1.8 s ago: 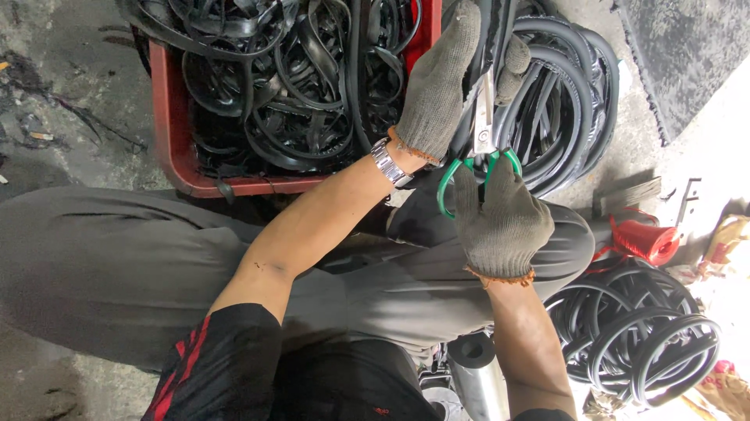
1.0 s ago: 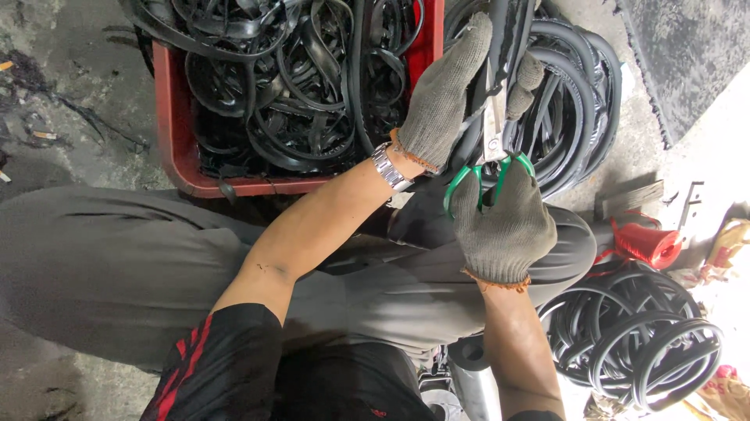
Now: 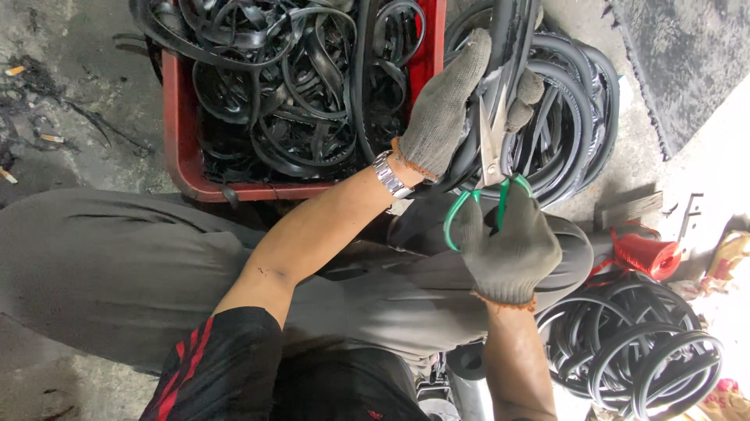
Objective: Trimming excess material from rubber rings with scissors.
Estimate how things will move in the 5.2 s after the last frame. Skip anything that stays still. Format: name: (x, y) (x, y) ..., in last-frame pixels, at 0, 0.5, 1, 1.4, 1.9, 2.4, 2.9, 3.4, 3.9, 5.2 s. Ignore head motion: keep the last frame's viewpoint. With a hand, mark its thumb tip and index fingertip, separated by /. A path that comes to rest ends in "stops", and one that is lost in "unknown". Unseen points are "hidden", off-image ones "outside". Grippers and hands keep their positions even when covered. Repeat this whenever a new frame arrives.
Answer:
green-handled scissors: (491, 174) (469, 183) (453, 241) (453, 290) (495, 226) (469, 200) (479, 200) (471, 210) (457, 249) (473, 200)
black rubber ring: (502, 72) (496, 70) (509, 65) (508, 48) (534, 54) (490, 73) (503, 81) (495, 80) (503, 82) (497, 79)
left hand: (473, 62)/(499, 51) (456, 60)/(500, 54) outside/(519, 5) outside (511, 12)/(534, 8) (480, 54)/(487, 22) (486, 25)/(531, 49) (473, 67)/(489, 47) (491, 29)/(534, 56) (487, 50)/(515, 58)
right hand: (468, 192)/(500, 191) (456, 206)/(488, 184) (450, 250)/(480, 239) (460, 303)/(471, 272) (473, 237)/(496, 228) (450, 221)/(488, 203) (458, 217)/(492, 207) (451, 229)/(487, 220) (460, 256)/(479, 248) (453, 221)/(492, 208)

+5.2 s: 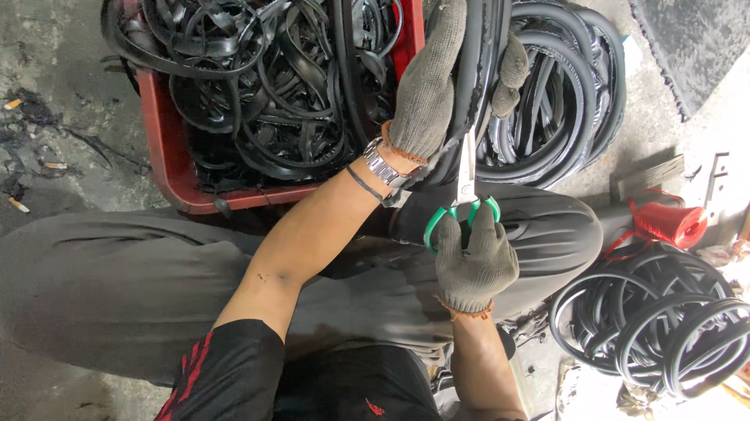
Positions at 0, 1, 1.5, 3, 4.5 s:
green-handled scissors: (465, 192) (469, 186) (473, 174) (477, 174) (487, 158)
left hand: (463, 35)/(494, 39) (466, 63)/(474, 29) (459, 71)/(466, 46) (454, 44)/(496, 58) (459, 51)/(507, 72)
right hand: (446, 215)/(485, 199) (451, 207)/(488, 188) (450, 196)/(490, 181) (456, 197)/(494, 184) (462, 186)/(502, 174)

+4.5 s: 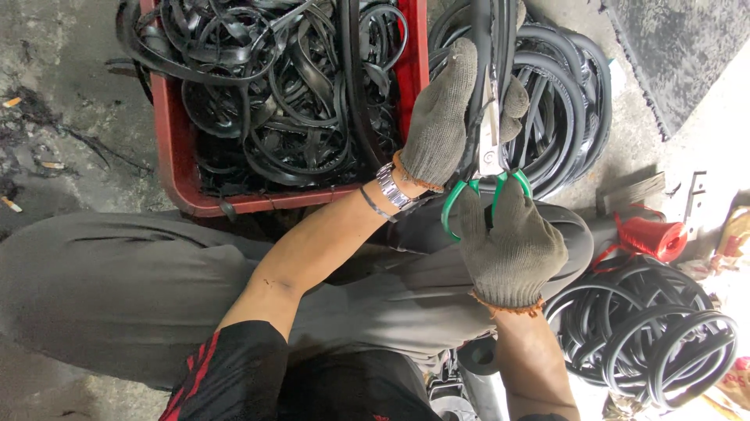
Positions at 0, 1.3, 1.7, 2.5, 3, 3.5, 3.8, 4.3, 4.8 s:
green-handled scissors: (489, 163) (517, 108) (514, 112) (473, 159) (456, 207) (437, 211) (440, 209) (445, 204) (447, 198)
black rubber ring: (490, 70) (508, 44) (501, 35) (468, 57) (464, 86) (452, 99) stops
left hand: (465, 59)/(510, 81) outside/(428, 32) outside outside (445, 45)/(474, 30) (428, 57)/(454, 52) (426, 74)/(445, 54) (447, 102)/(439, 70) (432, 76)/(454, 62)
right hand: (464, 190)/(503, 179) (476, 118)/(497, 113) (466, 133)/(488, 126) (433, 176)/(441, 167) (440, 223)/(464, 208) (418, 233)/(454, 217) (421, 228)/(454, 218) (424, 219)/(460, 205) (426, 216)/(463, 201)

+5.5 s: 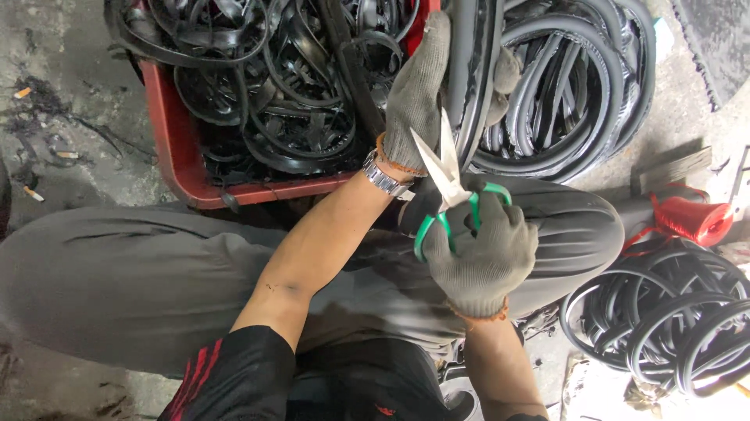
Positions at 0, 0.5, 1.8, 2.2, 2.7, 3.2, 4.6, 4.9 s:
green-handled scissors: (454, 193) (459, 194) (465, 178) (473, 175) (511, 194) (478, 221) (470, 199) (469, 192)
black rubber ring: (471, 68) (469, 67) (470, 64) (471, 63) (473, 66) (451, 69) (468, 56) (464, 54)
left hand: (433, 36)/(487, 41) (428, 34)/(485, 51) (431, 37)/(470, 11) (433, 37)/(482, 22) (433, 31)/(481, 37) (405, 12)/(481, 47) (420, 13)/(498, 10) (418, 12)/(499, 26)
right hand: (438, 213)/(481, 193) (430, 216)/(480, 193) (438, 202)/(491, 173) (457, 199)/(492, 187) (496, 214)/(510, 201) (460, 240)/(497, 215) (448, 221)/(494, 197) (446, 217)/(493, 189)

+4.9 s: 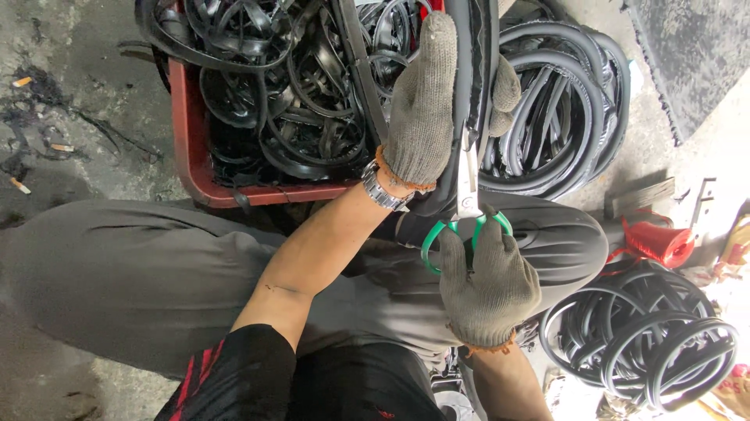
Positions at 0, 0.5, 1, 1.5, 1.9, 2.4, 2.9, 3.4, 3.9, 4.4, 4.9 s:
green-handled scissors: (468, 206) (473, 209) (473, 193) (480, 181) (488, 196) (484, 182) (493, 169) (500, 165) (515, 195) (441, 178) (439, 175)
black rubber ring: (473, 80) (475, 77) (471, 74) (472, 72) (483, 72) (480, 74) (485, 72) (477, 69) (556, 42) (458, 65) (448, 72)
left hand: (437, 41)/(503, 58) (438, 36)/(504, 43) (432, 36)/(494, 65) (434, 37)/(501, 58) (446, 39)/(523, 14) (441, 58)/(503, 85) (457, 72)/(483, 84) (440, 43)/(475, 88) outside (431, 9)/(487, 46) (418, 29)/(469, 41)
right hand: (445, 228)/(490, 204) (451, 233)/(491, 213) (451, 222)/(494, 196) (458, 216)/(503, 190) (463, 222)/(494, 220) (461, 212)/(502, 203) (469, 201)/(511, 206) (478, 198)/(519, 209) (489, 213)/(513, 214) (419, 197)/(454, 185) (419, 197)/(452, 182)

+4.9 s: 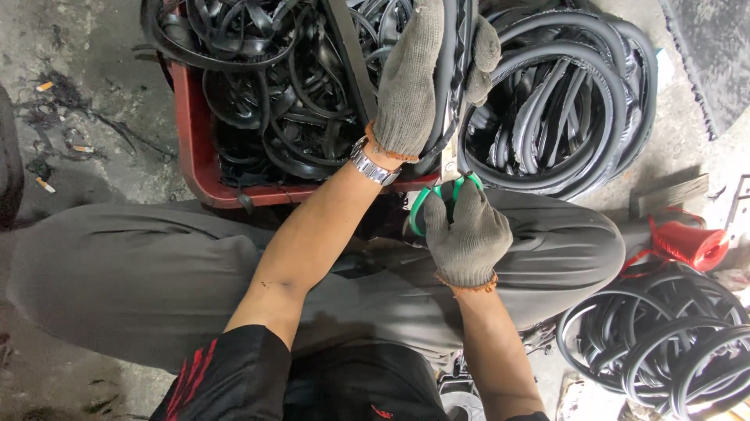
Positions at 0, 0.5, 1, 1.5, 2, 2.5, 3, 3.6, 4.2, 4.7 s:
green-handled scissors: (449, 172) (453, 168) (455, 166) (457, 160) (460, 159) (473, 165) (465, 184) (464, 182) (467, 174) (474, 164)
black rubber ring: (455, 64) (456, 62) (454, 62) (466, 64) (467, 66) (471, 68) (456, 71) (469, 71) (474, 72) (478, 71)
left hand: (423, 20)/(478, 32) (445, 68)/(457, 52) (456, 53)/(446, 10) (438, 26)/(486, 35) (439, 27)/(489, 38) (443, 30)/(491, 46) (418, 27)/(472, 31) (436, 33)/(490, 53) (449, 44)/(497, 56) (458, 64)/(488, 75)
right hand: (428, 194)/(463, 179) (431, 192)/(463, 181) (435, 191)/(464, 179) (433, 185)/(474, 163) (438, 188)/(472, 167) (456, 190)/(486, 173) (448, 210)/(470, 200) (446, 208)/(479, 187) (446, 202)/(481, 182) (454, 193)/(489, 175)

